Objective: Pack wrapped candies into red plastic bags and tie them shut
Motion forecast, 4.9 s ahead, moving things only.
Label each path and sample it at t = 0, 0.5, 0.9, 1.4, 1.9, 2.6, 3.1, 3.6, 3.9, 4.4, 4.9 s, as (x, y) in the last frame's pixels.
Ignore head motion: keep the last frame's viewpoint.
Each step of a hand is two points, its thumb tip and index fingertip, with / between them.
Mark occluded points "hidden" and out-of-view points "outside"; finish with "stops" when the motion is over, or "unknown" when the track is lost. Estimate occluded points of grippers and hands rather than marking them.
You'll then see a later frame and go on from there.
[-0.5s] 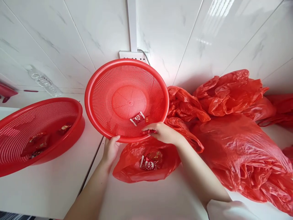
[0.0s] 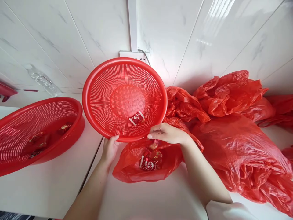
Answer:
red plastic colander basket: (125, 100) (131, 102) (125, 100) (136, 102) (122, 103) (128, 82) (143, 68) outside outside (23, 136) (23, 136)
red plastic colander basket: (38, 135) (38, 135) (38, 135) (38, 135) (38, 135) (38, 135) (47, 126) (128, 111) stops
small red and gold candy: (154, 145) (154, 153) stops
small red wrapped candy: hidden (146, 130) (145, 135) (146, 163) (146, 163) (146, 163) (146, 163) hidden hidden hidden hidden
red and white wrapped candy: (137, 118) (140, 121) (137, 118) (141, 129) (152, 151) (154, 180) stops
left hand: (119, 134)/(118, 125) (120, 135)/(120, 128) (118, 134)/(117, 127) (122, 137)/(123, 130) (114, 133)/(115, 128) (104, 134)/(100, 123) (89, 132)/(83, 132) (118, 134)/(112, 123) (119, 134)/(112, 121) (117, 134)/(112, 120) (136, 169)/(136, 169)
right hand: (149, 136)/(152, 139) (144, 140)/(140, 134) (147, 135)/(144, 138) (140, 140)/(139, 126) (150, 143)/(147, 148) (160, 120)/(163, 114) (174, 115)/(180, 109) (83, 201)/(82, 176) (51, 206)/(59, 174) (55, 182)/(61, 144) (169, 162)/(173, 165)

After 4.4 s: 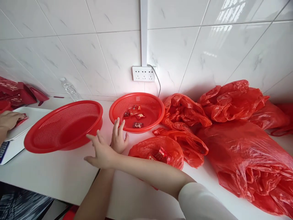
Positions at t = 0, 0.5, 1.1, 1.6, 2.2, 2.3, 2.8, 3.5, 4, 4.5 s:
red plastic bag: (156, 156) (158, 159) (157, 154) (157, 152) (156, 149) (156, 149) (159, 151) (164, 150) (194, 158) (169, 151)
left hand: (128, 133)/(125, 120) (144, 164)/(144, 164) (135, 148)/(134, 147) (132, 137)/(131, 141) (143, 154)/(142, 157) (146, 156)/(145, 153) (139, 150)/(135, 152) (152, 137)/(153, 141) (155, 140)/(148, 101) (166, 123)/(165, 134)
right hand: (82, 163)/(87, 135) (175, 161)/(178, 164) (174, 157)/(181, 157) (177, 149)/(177, 142) (183, 141)/(181, 141) (176, 152)/(176, 149) (184, 152)/(184, 152) (172, 160)/(176, 156) (228, 109)/(229, 111) (175, 129)/(171, 126)

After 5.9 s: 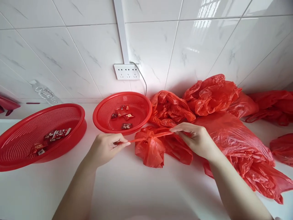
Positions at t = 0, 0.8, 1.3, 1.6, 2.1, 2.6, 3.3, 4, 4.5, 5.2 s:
red plastic bag: (151, 147) (182, 186) (234, 184) (271, 183) outside hidden hidden hidden hidden hidden
red plastic bag: (176, 147) (176, 147) (176, 147) (176, 147) (176, 142) (169, 143) (156, 137) (152, 147) (155, 155) (148, 164)
left hand: (126, 144)/(123, 147) (127, 144)/(125, 144) (133, 148)/(132, 150) (139, 149)/(138, 152) (155, 133)/(157, 131) (147, 125)/(147, 119) (137, 130)/(141, 137) (101, 152)/(92, 142) unknown
right hand: (179, 132)/(172, 131) (184, 169)/(174, 169) unknown

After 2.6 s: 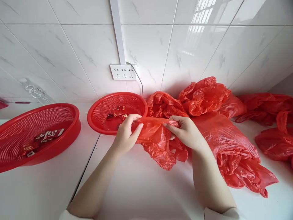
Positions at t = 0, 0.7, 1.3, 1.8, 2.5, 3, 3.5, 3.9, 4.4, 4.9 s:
red plastic bag: (160, 141) (149, 133) (146, 145) (148, 152) (142, 163) (142, 156) (140, 165) (138, 160) stops
small red and cream candy: hidden hidden hidden hidden hidden hidden hidden hidden (122, 119) (121, 111)
orange-red candy packet: hidden hidden hidden hidden hidden hidden hidden hidden (116, 114) (111, 103)
left hand: (142, 125)/(142, 119) (132, 130)/(136, 137) (95, 152)/(85, 142) unknown
right hand: (166, 125)/(169, 130) (162, 134)/(161, 143) (176, 138)/(174, 145) (181, 141)/(179, 148) (165, 161)/(154, 150) (157, 167)/(145, 146) (144, 162)/(138, 153) (156, 164)/(143, 150) (144, 142)/(138, 142) (144, 136)/(139, 134)

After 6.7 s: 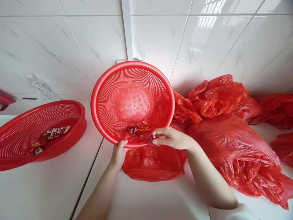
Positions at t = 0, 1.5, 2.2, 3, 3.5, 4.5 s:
red plastic colander basket: (133, 104) (133, 104) (129, 106) (142, 107) (137, 105) (134, 105)
red candy bar with gold lettering: (153, 138) (155, 164) stops
dark red and silver candy: hidden (156, 143) (159, 150) (159, 150) (159, 150) hidden
small red and cream candy: hidden hidden (147, 131) (152, 155) (152, 155) hidden
orange-red candy packet: (144, 129) (143, 128) (140, 127) (149, 123) (153, 121) (155, 152)
right hand: (154, 137)/(153, 140) (153, 130)/(147, 128) (149, 130)/(145, 126) (154, 123)/(150, 121) (157, 119)/(155, 115) (159, 153)/(153, 148)

